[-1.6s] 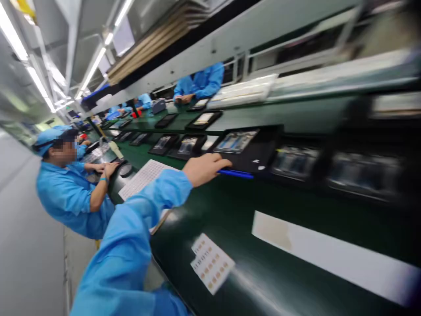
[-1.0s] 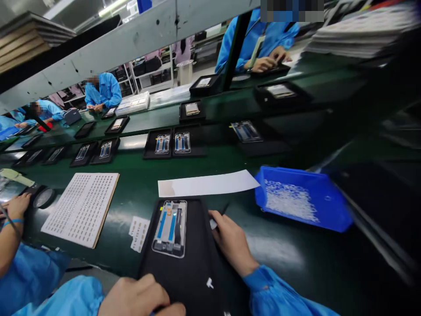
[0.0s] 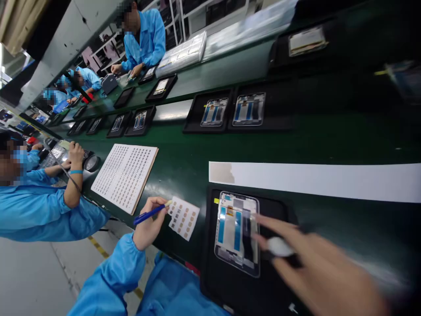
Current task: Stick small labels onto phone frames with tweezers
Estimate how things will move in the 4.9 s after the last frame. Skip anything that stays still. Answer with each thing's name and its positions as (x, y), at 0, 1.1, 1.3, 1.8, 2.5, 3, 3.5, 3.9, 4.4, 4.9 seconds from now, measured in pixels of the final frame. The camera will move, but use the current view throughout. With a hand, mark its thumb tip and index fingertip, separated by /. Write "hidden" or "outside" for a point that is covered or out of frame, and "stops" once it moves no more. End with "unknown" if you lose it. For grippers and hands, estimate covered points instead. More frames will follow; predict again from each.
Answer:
blue pen-shaped tool with cream tip: (152, 212) (170, 208) (182, 219) (205, 200) (209, 199) (224, 213) (232, 211) (248, 217) (210, 193) (243, 244)
black tweezers with white pad: (283, 246) (229, 222) (245, 223) (316, 239) (287, 200) (288, 232) stops
left hand: (166, 207)/(163, 204) (189, 210)/(179, 208) (205, 217)/(198, 217) (223, 206)/(205, 199) (228, 206)/(222, 202) (237, 218)/(239, 215) (247, 215)/(247, 212) (252, 219)/(253, 216) (228, 199)/(223, 197) (226, 224)/(240, 219)
right hand: (270, 240)/(256, 220) (209, 213)/(215, 211) (221, 212)/(226, 208) (287, 223)/(294, 218) (270, 206)/(258, 196) (267, 234)/(260, 218) (266, 233)/(258, 217) (269, 234)/(260, 218) (266, 232)/(258, 218) (262, 231)/(257, 220)

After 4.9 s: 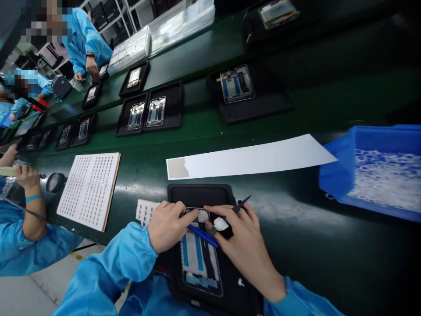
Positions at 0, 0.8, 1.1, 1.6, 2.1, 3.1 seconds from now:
blue pen-shaped tool with cream tip: (201, 234) (190, 187) (190, 191) (191, 192) (185, 181) (203, 199)
black tweezers with white pad: (228, 219) (210, 160) (209, 161) (209, 163) (246, 206) (234, 214)
left hand: (186, 219)/(196, 210) (190, 190)/(187, 175) (189, 194)/(189, 175) (189, 193)/(191, 176) (184, 185)/(189, 178) (196, 205)/(194, 205)
right hand: (211, 219)/(206, 210) (192, 159)/(198, 162) (194, 161)/(202, 164) (194, 162)/(203, 166) (217, 195)/(226, 206) (210, 206)/(216, 216)

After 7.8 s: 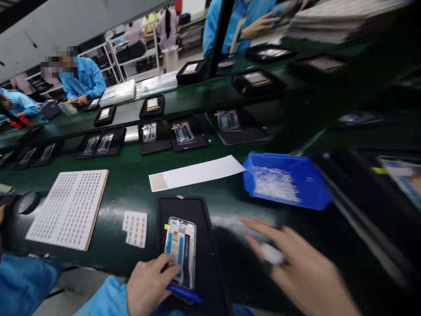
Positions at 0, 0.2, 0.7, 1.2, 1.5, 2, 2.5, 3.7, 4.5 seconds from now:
blue pen-shaped tool with cream tip: (184, 293) (182, 310) (101, 239) (121, 228) (124, 227) (125, 233) (137, 223) (147, 226) (148, 227)
black tweezers with white pad: (271, 253) (201, 227) (190, 215) (144, 243) (146, 241) (171, 227) (186, 225) (199, 228) (200, 228)
black tray with phone frame: (187, 255) (184, 255) (187, 246) stops
left hand: (168, 283)/(179, 268) (182, 308)/(185, 285) (102, 231)/(116, 246) (126, 228)/(129, 225) (129, 228)/(131, 226) (141, 229)/(138, 229) (155, 222)/(149, 221) (164, 225)/(161, 223) (164, 225)/(160, 223)
right hand: (251, 237)/(243, 221) (190, 222)/(185, 215) (185, 210)/(178, 207) (149, 244)/(133, 244) (155, 244)/(135, 243) (154, 224)/(158, 219) (170, 221)/(174, 217) (182, 220)/(187, 219) (182, 219)/(187, 215)

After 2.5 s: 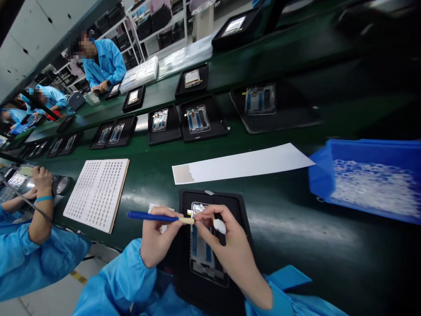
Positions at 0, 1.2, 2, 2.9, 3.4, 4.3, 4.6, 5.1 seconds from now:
blue pen-shaped tool with cream tip: (160, 218) (171, 222) (171, 223) (171, 226) (175, 207) (181, 216) (194, 214) (200, 216)
black tweezers with white pad: (219, 226) (237, 233) (239, 233) (240, 233) (249, 228) (224, 221) (228, 221) (228, 222)
left hand: (180, 219)/(173, 217) (190, 223)/(187, 221) (191, 223)/(186, 221) (192, 225)/(188, 223) (185, 209)/(178, 207) (193, 218)/(193, 215) (203, 216)/(204, 213) (205, 217)/(207, 214)
right hand: (199, 219)/(203, 216) (214, 220)/(221, 221) (214, 219)/(221, 216) (214, 218)/(219, 215) (225, 217)/(230, 214) (222, 212)/(214, 212) (223, 214)/(215, 210) (225, 215)/(216, 211)

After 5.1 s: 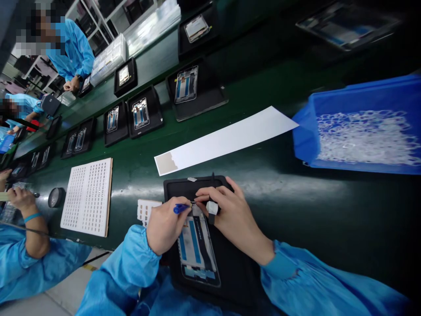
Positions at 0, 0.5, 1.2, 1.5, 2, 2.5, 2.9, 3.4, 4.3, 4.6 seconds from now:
blue pen-shaped tool with cream tip: (182, 208) (154, 199) (194, 228) (176, 180) (182, 182) (184, 185) (176, 177) (192, 191) (202, 198) (201, 197)
black tweezers with white pad: (211, 208) (210, 209) (241, 197) (213, 146) (189, 149) (192, 156) (226, 165) (216, 193) (216, 194) (215, 197)
left hand: (187, 208)/(189, 204) (168, 199)/(168, 200) (179, 213)/(189, 200) (161, 178)/(169, 171) (168, 176)/(178, 171) (170, 178)/(181, 173) (162, 176)/(174, 168) (186, 196)/(187, 197) stops
right hand: (208, 201)/(198, 199) (207, 202)/(196, 199) (220, 189)/(209, 177) (197, 145)/(202, 149) (176, 152)/(186, 153) (180, 159)/(187, 161) (199, 162)/(211, 167) (195, 191)/(205, 198) stops

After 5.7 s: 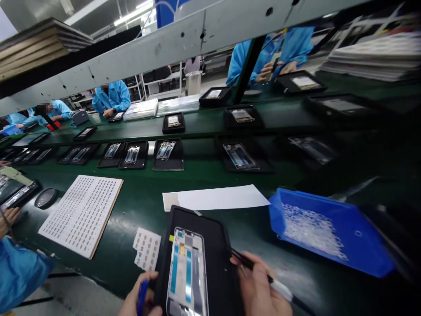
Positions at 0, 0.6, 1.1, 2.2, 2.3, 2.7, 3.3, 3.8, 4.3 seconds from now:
blue pen-shaped tool with cream tip: (141, 297) (185, 154) (169, 171) (106, 256) (114, 250) (128, 246) (118, 236) (140, 252) (156, 230)
black tweezers with white pad: (273, 283) (246, 251) (235, 243) (218, 253) (187, 266) (155, 251) (161, 252) (192, 250) (211, 257)
black tray with phone frame: (196, 268) (202, 152) (189, 154) stops
black tray with phone frame: (168, 154) (168, 154) (163, 153) (195, 281) (193, 276) stops
left hand: (163, 304)/(159, 271) (196, 160)/(191, 158) (161, 169)/(163, 166) (105, 243)/(118, 265) (127, 240)/(128, 249) (135, 247)/(136, 245) (129, 236)/(122, 235) (158, 246)/(152, 247) (169, 231)/(157, 228)
right hand: (258, 260)/(244, 253) (231, 238)/(224, 227) (228, 233)/(223, 220) (200, 245)/(201, 227) (174, 262)/(171, 241) (156, 259)/(145, 240) (152, 257)/(148, 238) (171, 242)/(177, 234) (189, 247)/(192, 236)

